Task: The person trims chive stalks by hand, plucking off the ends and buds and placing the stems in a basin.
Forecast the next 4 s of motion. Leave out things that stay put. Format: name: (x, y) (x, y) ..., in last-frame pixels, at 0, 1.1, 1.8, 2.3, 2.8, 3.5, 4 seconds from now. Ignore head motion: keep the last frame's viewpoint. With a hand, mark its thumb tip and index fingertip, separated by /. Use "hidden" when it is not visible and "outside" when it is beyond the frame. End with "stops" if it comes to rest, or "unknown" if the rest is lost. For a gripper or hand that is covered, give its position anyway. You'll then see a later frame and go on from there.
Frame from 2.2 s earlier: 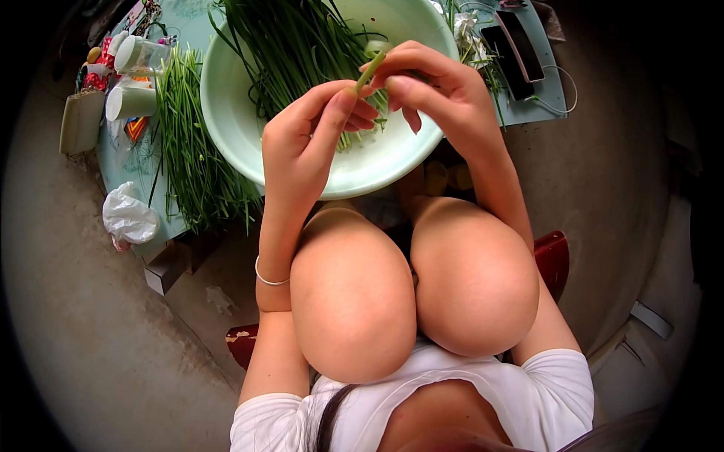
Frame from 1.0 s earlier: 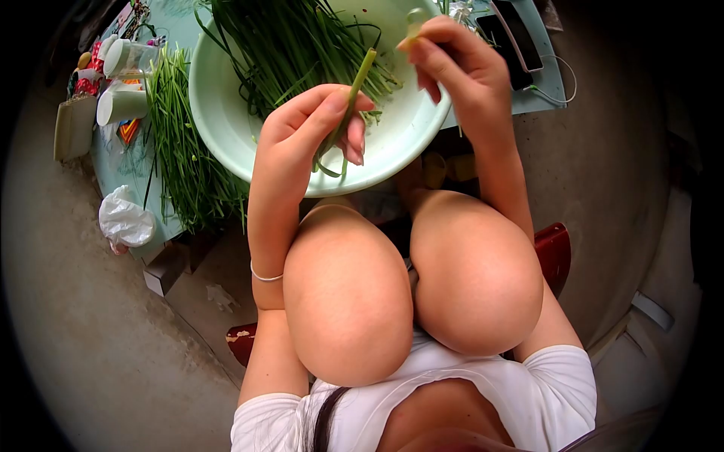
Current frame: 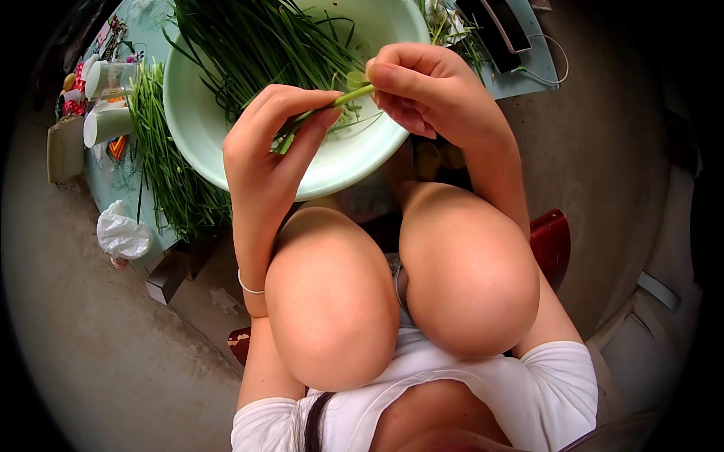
long green chive stalk: (303, 116) (266, 125) (211, 96) (26, 160) (227, 36) (209, 49) (211, 39)
left hand: (331, 116)/(330, 97) (310, 91)/(304, 90) (180, 81)/(207, 36) unknown
right hand: (371, 68)/(376, 98) (409, 54)/(386, 48) (475, 15)/(474, 5) (128, 82)/(134, 114) (252, 21)/(237, 51) (319, 27)/(318, 13) (287, 57)/(277, 44)

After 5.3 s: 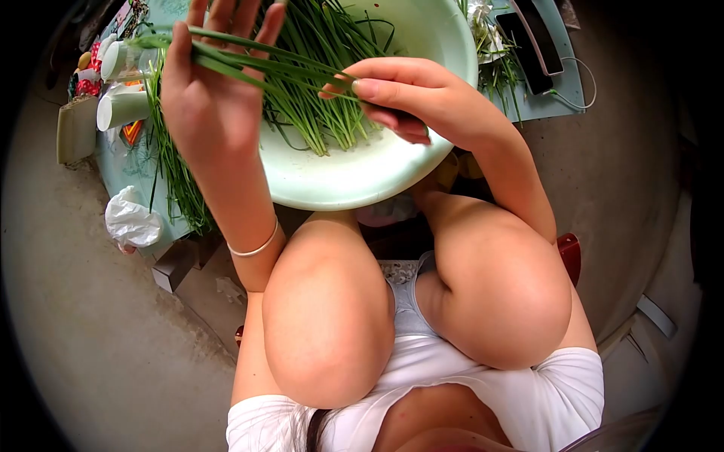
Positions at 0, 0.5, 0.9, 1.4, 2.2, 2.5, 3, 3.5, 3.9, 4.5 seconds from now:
long green chive stalk: (243, 59) (314, 43) (303, 41) (300, 43) (269, 39) (271, 38) (264, 39) (256, 41) (242, 48) (235, 52)
left hand: (183, 26)/outside (306, 19)/(339, 7) (282, 17)/(303, 2) unknown
right hand: (359, 82)/(332, 94) (384, 49)/(348, 70) (410, 60)/(366, 60) (410, 71)/(367, 66) (342, 109)/(311, 91) (330, 108)/(315, 96) (329, 109)/(320, 86) (345, 111)/(330, 114) (361, 101)/(337, 113) (497, 20)/outside

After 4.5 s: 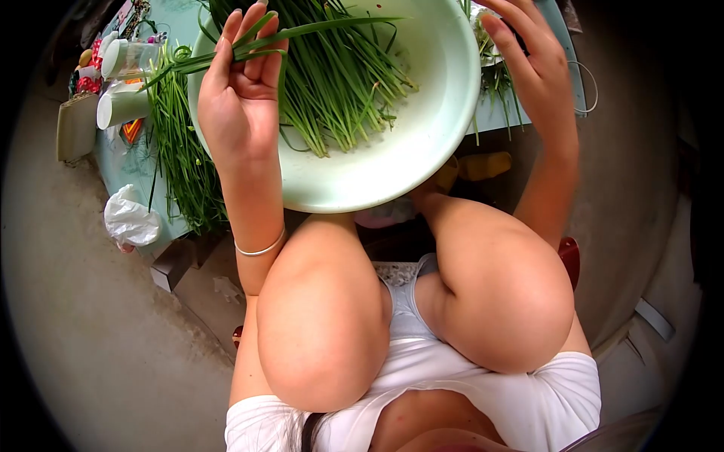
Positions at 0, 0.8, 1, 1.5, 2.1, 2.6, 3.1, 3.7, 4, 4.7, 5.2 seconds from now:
long green chive stalk: (235, 52) (104, 74) hidden hidden hidden hidden hidden hidden hidden hidden hidden
long green chive stalk: hidden hidden hidden hidden hidden hidden (292, 79) (261, 96) (231, 113) (354, 77) (350, 101)
left hand: (218, 45)/(234, 18) (102, 56)/(130, 18) unknown
right hand: (500, 23)/outside (524, 27)/(515, 22) (532, 25)/(522, 15) (506, 31)/(504, 36) (416, 66)/(405, 59) (380, 126)/(376, 122) (430, 128)/(416, 119) (494, 99)/(477, 86) (526, 45)/(513, 23) (419, 55)/(397, 54) (423, 76)/(405, 71)

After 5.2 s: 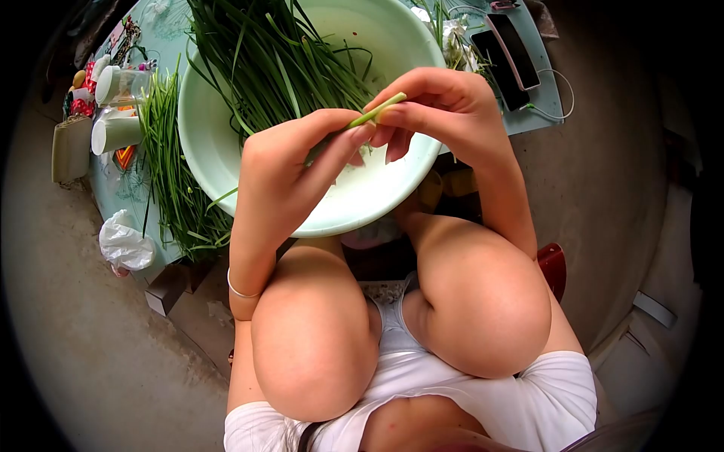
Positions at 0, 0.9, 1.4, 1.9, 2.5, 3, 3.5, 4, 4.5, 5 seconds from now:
long green chive stalk: (322, 138) (18, 220) (157, 62) (274, 61) (290, 70) (289, 70) (266, 69) (270, 63) (235, 73) (231, 73)
right hand: (386, 110)/(371, 106) (542, 26)/(523, 17) (227, 57)/(180, 112) (323, 74)/(288, 93) (326, 85)/(300, 101) (330, 86)/(307, 115) (349, 77)/(325, 88) (348, 84)/(323, 85) (340, 89)/(325, 107) (333, 116)/(324, 121)

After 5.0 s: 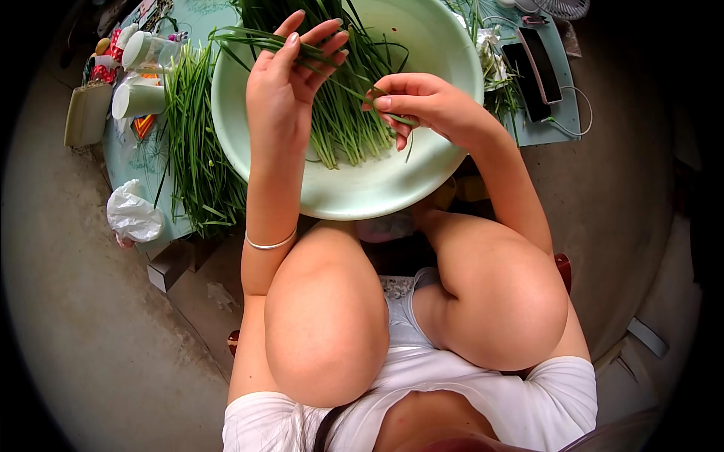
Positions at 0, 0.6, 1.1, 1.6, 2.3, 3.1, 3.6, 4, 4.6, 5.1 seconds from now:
long green chive stalk: (283, 45) (275, 44) (270, 36) (269, 32) (304, 30) (285, 33) (281, 33) (282, 31) (294, 25) (290, 21)
left hand: (291, 37)/(304, 19) (280, 37)/(294, 14) (292, 36)/(312, 17) (290, 35)/(314, 14) (387, 66)/(395, 45) (295, 33)/(323, 26) (294, 32)/(321, 27) (302, 33)/(317, 24) (342, 35)/(359, 32) (336, 34)/(360, 38)
right hand: (379, 101)/(366, 105) (381, 103)/(370, 128) (356, 80)/(338, 99) (345, 103)/(340, 124) (386, 65)/(365, 81) (400, 47)/(365, 69) (383, 92)/(355, 89) (387, 86)/(355, 92) (375, 77)/(354, 78) (398, 79)/(378, 75)

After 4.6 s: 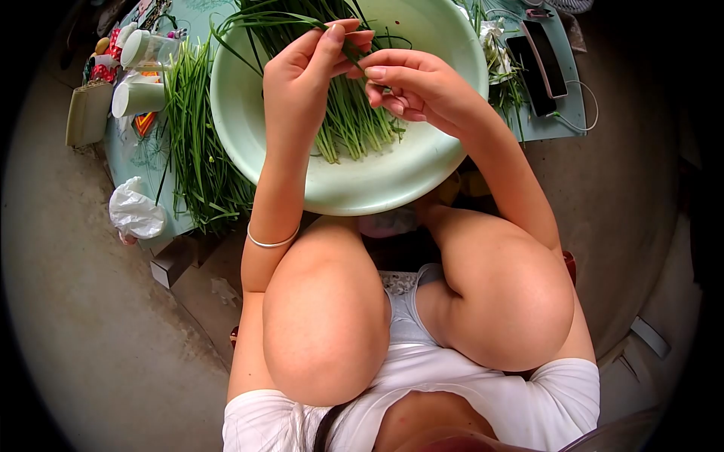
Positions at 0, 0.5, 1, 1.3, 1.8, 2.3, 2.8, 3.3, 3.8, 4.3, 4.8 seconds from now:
long green chive stalk: (288, 19) (284, 15) (125, 42) (95, 177) hidden hidden hidden hidden hidden hidden hidden
long green chive stalk: hidden hidden hidden hidden hidden hidden hidden (332, 65) hidden (385, 50) (370, 64)
left hand: (338, 27)/(356, 24) (331, 27)/(357, 31) (79, 72)/(94, 64) (90, 198)/(104, 201) (173, 138)/(167, 110) (232, 119)/(243, 102) (335, 140)/(345, 135) (369, 120)/(374, 112) unknown
right hand: (373, 70)/(352, 71) (397, 71)/(376, 68) (538, 37)/(534, 22) (519, 34)/(516, 17) (485, 41)/(481, 19) (486, 43)/(474, 22) (451, 52)/(437, 40) (456, 54)/(445, 38) (447, 58)/(436, 46) (423, 58)/(407, 47) (393, 60)/(366, 75)

